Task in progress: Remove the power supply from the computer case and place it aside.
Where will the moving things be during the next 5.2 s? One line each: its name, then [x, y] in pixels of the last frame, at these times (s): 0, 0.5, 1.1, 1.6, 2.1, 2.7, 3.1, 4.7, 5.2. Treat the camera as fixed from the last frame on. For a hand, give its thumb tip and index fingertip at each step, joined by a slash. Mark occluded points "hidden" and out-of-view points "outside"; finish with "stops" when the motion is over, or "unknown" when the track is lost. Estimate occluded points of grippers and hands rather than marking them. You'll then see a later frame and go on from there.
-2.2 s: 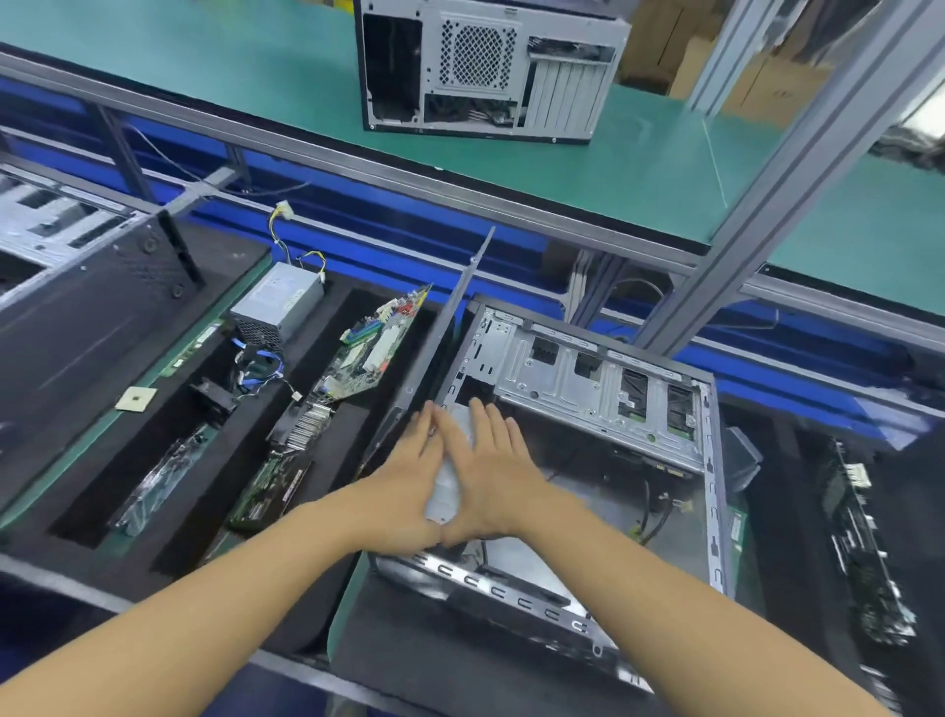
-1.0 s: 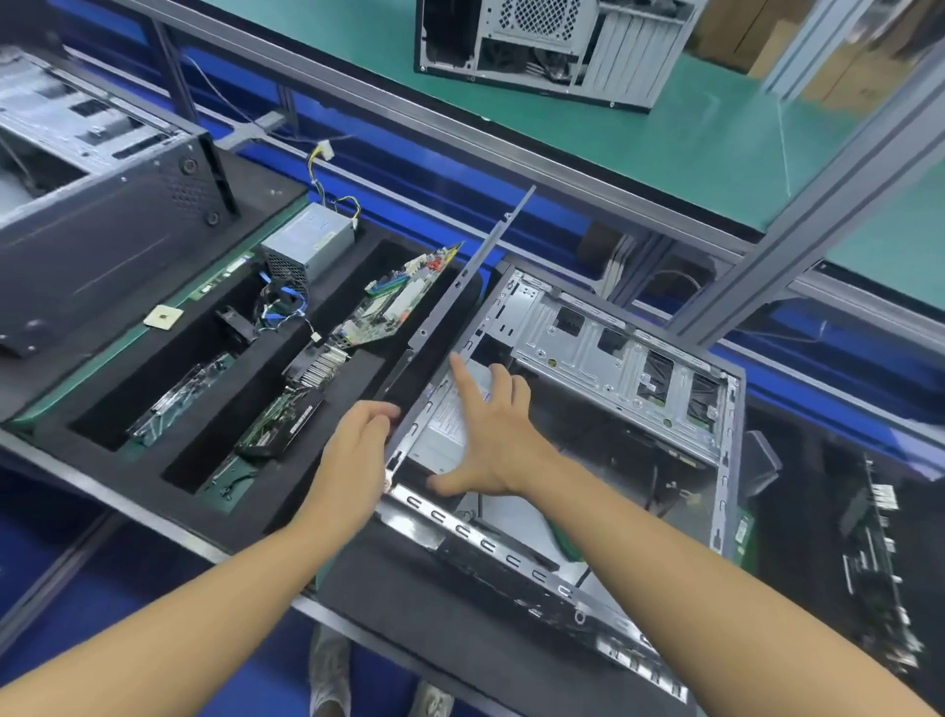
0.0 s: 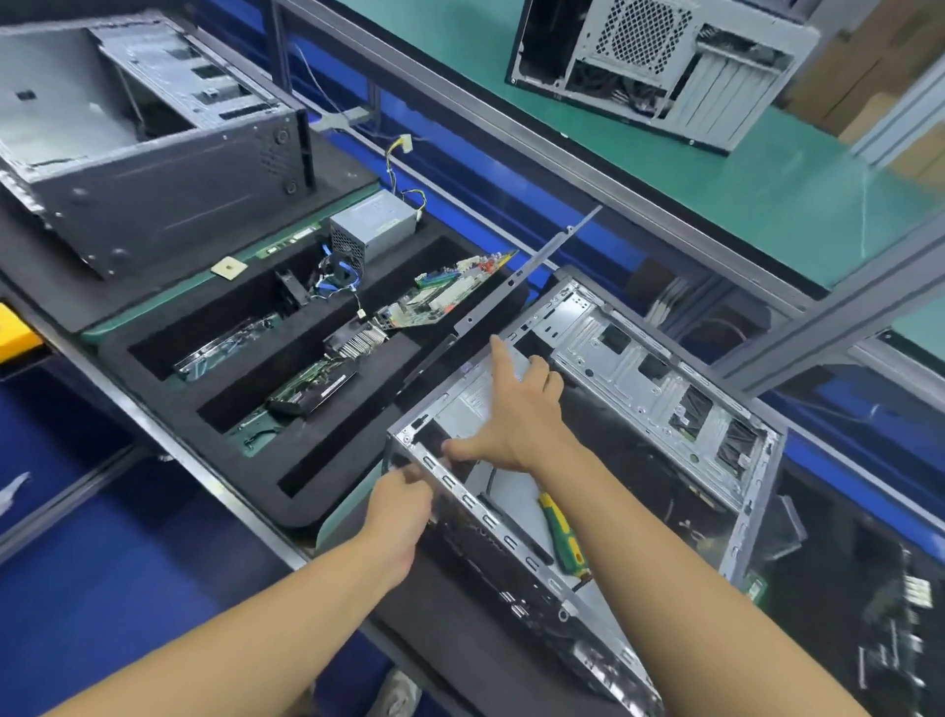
gray metal power supply: [471, 408] [489, 405] [493, 402] [499, 402] [500, 409] [503, 423] [498, 433] outside outside
loose black cable: hidden hidden hidden hidden hidden hidden hidden [655, 425] [647, 455]
left hand: [437, 473]/[449, 469] [431, 468]/[439, 457] [438, 419]/[452, 419] [456, 420]/[465, 436] [448, 474]/[450, 475] [410, 510]/[413, 479] [408, 514]/[409, 481] [758, 396]/[787, 322] [684, 455]/[672, 457]
right hand: [442, 446]/[494, 331] [525, 410]/[551, 387] [508, 390]/[525, 392] [530, 389]/[543, 387] [518, 416]/[551, 360] [553, 450]/[517, 395] [534, 425]/[491, 375] outside outside

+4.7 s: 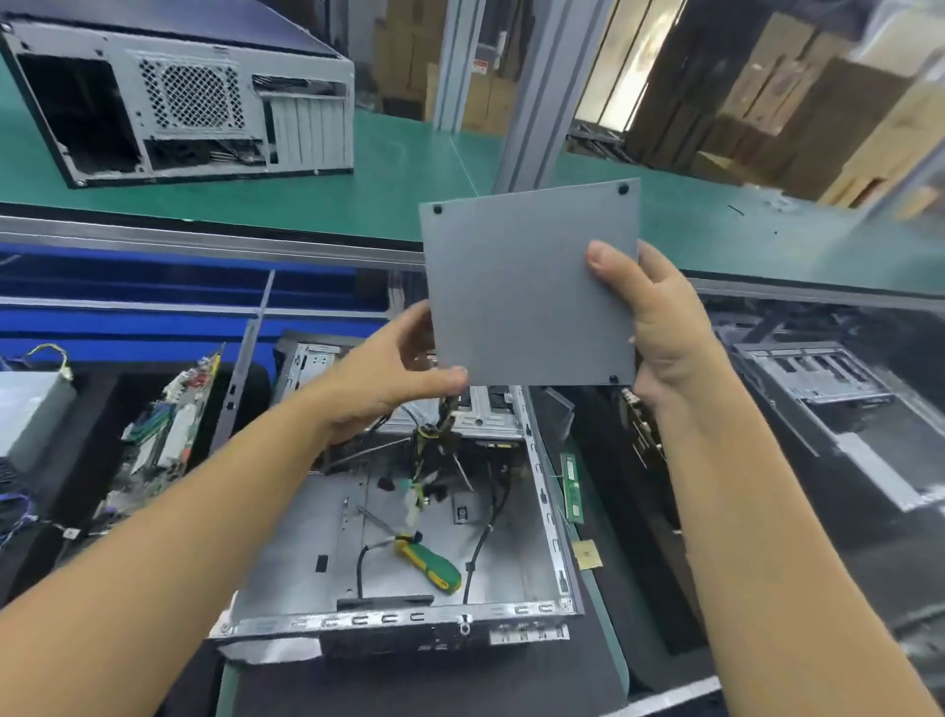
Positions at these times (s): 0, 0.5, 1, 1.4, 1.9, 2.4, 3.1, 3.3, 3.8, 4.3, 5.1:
gray metal power supply: [532, 285] [629, 283] [796, 259] [790, 325] [777, 332] [721, 329] [630, 382] [645, 347] [658, 323] [674, 349] [607, 344]
loose black cable: [427, 451] [438, 471] [552, 427] [560, 423] [453, 519] [423, 514] stops
small clear plastic box: [557, 414] [557, 414] [557, 414] [557, 414] [557, 414] [557, 414] hidden hidden hidden [556, 397] [608, 457]
left hand: [469, 392]/[458, 314] [464, 444]/[458, 451] [561, 427]/[563, 382] [513, 400]/[501, 425] [358, 489]/[316, 494] [420, 409]/[396, 433] [632, 326]/[630, 368] [615, 326]/[625, 341] [601, 346]/[602, 363] [563, 427]/[550, 411] [619, 479]/[613, 474]
right hand: [585, 253]/[592, 240] [678, 261]/[669, 257] [872, 228]/[882, 217] [833, 296]/[874, 275] [800, 305]/[833, 305] [739, 320]/[798, 276] [661, 406]/[652, 327] [688, 377]/[696, 299] [683, 307]/[712, 275] [691, 329]/[725, 292] [610, 328]/[635, 290]

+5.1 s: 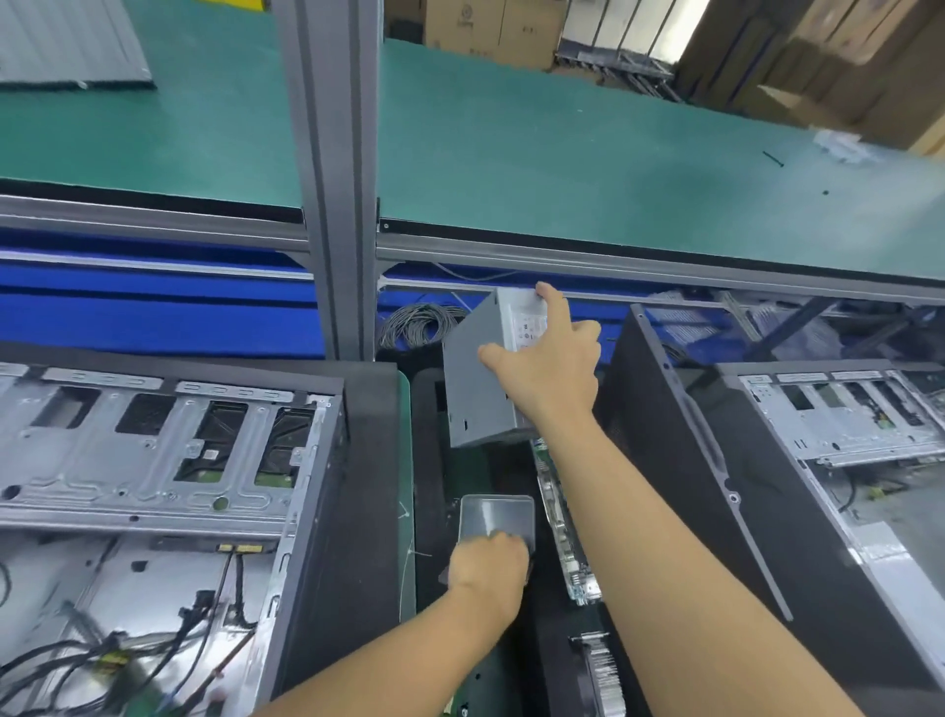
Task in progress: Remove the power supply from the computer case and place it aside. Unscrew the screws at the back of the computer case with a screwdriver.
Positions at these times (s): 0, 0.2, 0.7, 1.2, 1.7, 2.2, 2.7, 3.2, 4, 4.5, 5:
gray metal power supply: [495, 367] [483, 385] [475, 409] [472, 429] [472, 430] [477, 424] [478, 436] stops
small clear plastic box: [496, 526] [497, 524] [484, 528] [472, 532] [472, 508] [482, 540] [488, 557] [494, 574] stops
green RAM stick: [430, 575] [430, 575] [430, 575] [430, 575] [430, 575] [430, 575] [430, 575] [452, 654] [437, 616] [432, 608] [432, 608]
left hand: [502, 564]/[502, 550] [489, 588]/[496, 548] [475, 571]/[484, 571] [511, 568]/[521, 550] [460, 550]/[473, 532] [470, 518]/[474, 504] [488, 560]/[509, 565] [437, 527]/[454, 522] [413, 589]/[416, 589] [232, 650]/[265, 669] outside
right hand: [487, 347]/[539, 285] [462, 369]/[509, 311] [439, 381]/[483, 335] [443, 417]/[482, 367] [438, 415]/[493, 380] [471, 439]/[486, 417] [499, 544]/[494, 536] [460, 616]/[486, 632] [446, 593]/[464, 602] [338, 716]/outside outside

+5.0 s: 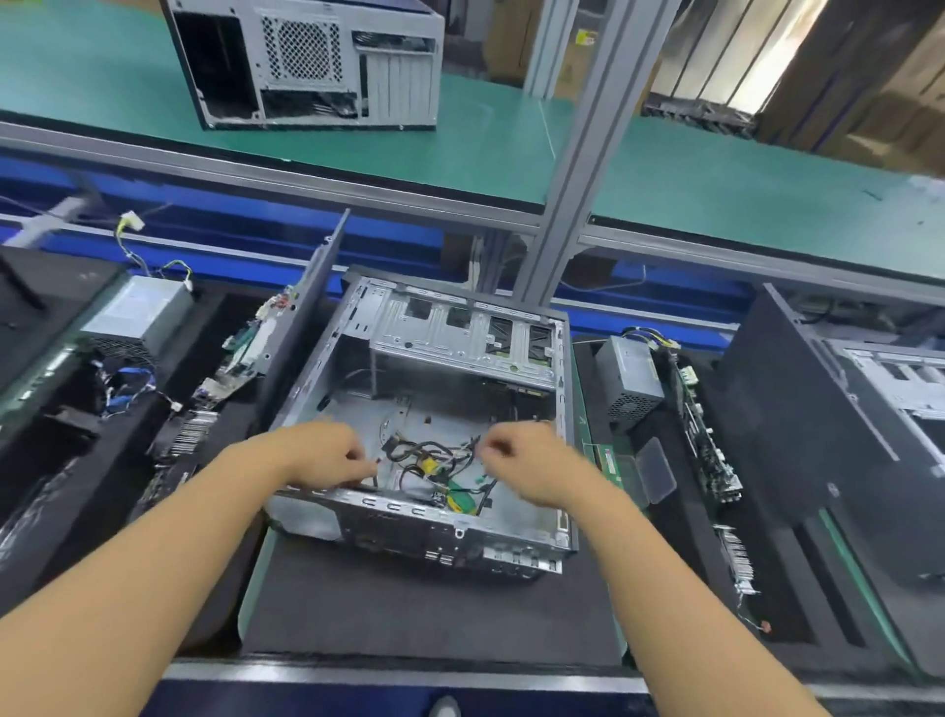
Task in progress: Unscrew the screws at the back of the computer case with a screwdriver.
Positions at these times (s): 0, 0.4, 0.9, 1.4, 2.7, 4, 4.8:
green and yellow screwdriver: [450, 492] [438, 481] [468, 445] [509, 466] [444, 709] outside outside
left hand: [376, 463]/[334, 474] [363, 476]/[335, 499] [372, 479]/[340, 506] [404, 550]/[422, 501] [416, 564]/[443, 512] [441, 574]/[461, 531] [438, 563]/[456, 527]
right hand: [485, 446]/[479, 459] [470, 507]/[461, 492] [465, 429]/[475, 410] [521, 481]/[505, 466] [458, 669]/[431, 681] [449, 671]/[432, 690] [447, 699]/outside

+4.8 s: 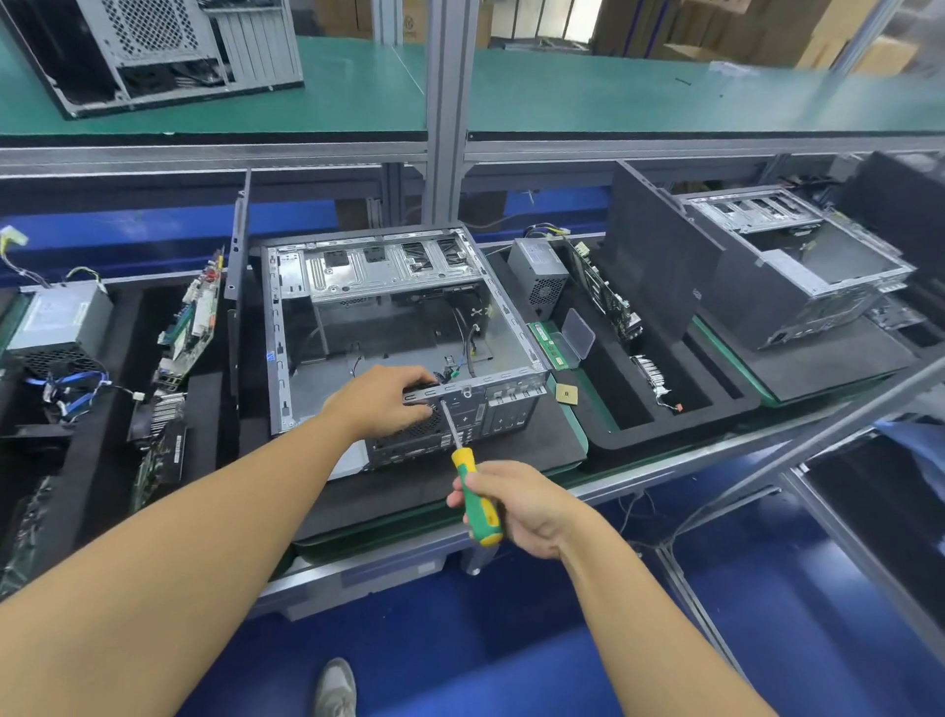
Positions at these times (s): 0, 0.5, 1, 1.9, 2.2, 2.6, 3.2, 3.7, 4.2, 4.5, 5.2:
green and yellow screwdriver: [474, 489] [478, 488] [469, 492] [479, 488] [480, 487] [477, 482] [476, 486] [483, 486] [468, 496] [486, 493] [559, 491]
left hand: [429, 408]/[434, 384] [429, 406]/[434, 385] [429, 405]/[435, 385] [437, 413]/[457, 400] [435, 406]/[448, 402] [432, 404]/[452, 395] [428, 406]/[448, 399] [429, 426]/[429, 425] [450, 397]/[453, 408] [446, 403]/[455, 407] [495, 450]/[499, 455]
right hand: [465, 478]/[455, 492] [472, 463]/[453, 490] [432, 482]/[446, 489] [447, 467]/[464, 483] [478, 486]/[458, 497] [456, 482]/[474, 485] [449, 494]/[469, 486] [459, 498]/[476, 489] [458, 496]/[460, 488] [471, 476]/[467, 491] [548, 484]/[534, 492]

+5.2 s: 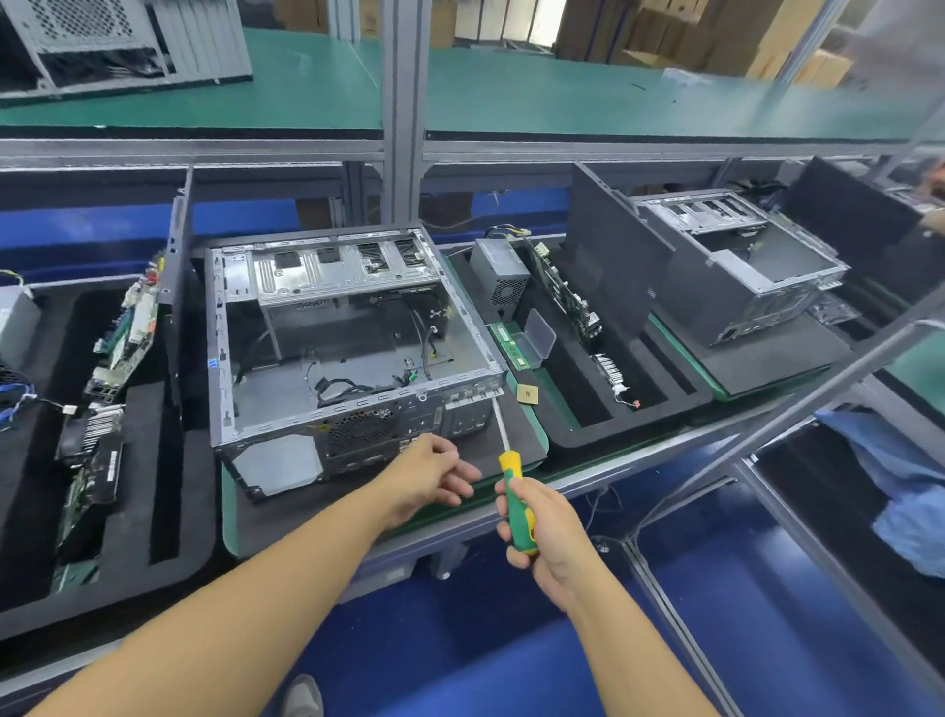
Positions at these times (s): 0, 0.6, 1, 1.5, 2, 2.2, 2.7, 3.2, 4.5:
green and yellow screwdriver: [515, 492] [636, 461] [557, 458] [438, 525] [388, 525] [366, 525] [362, 528] [362, 536] [362, 522]
left hand: [452, 453]/[457, 458] [570, 357]/[555, 376] [522, 400]/[533, 405] [367, 485]/[370, 474] [371, 485]/[378, 483] [350, 485]/[356, 485] [348, 488]/[355, 481] [347, 485]/[351, 484] [355, 479]/[361, 481]
right hand: [505, 486]/[491, 495] [628, 454]/[614, 463] [552, 444]/[532, 456] [437, 517]/[425, 534] [391, 525]/[383, 551] [366, 525]/[360, 551] [366, 529]/[361, 556] [354, 527]/[331, 538] [354, 517]/[348, 546]

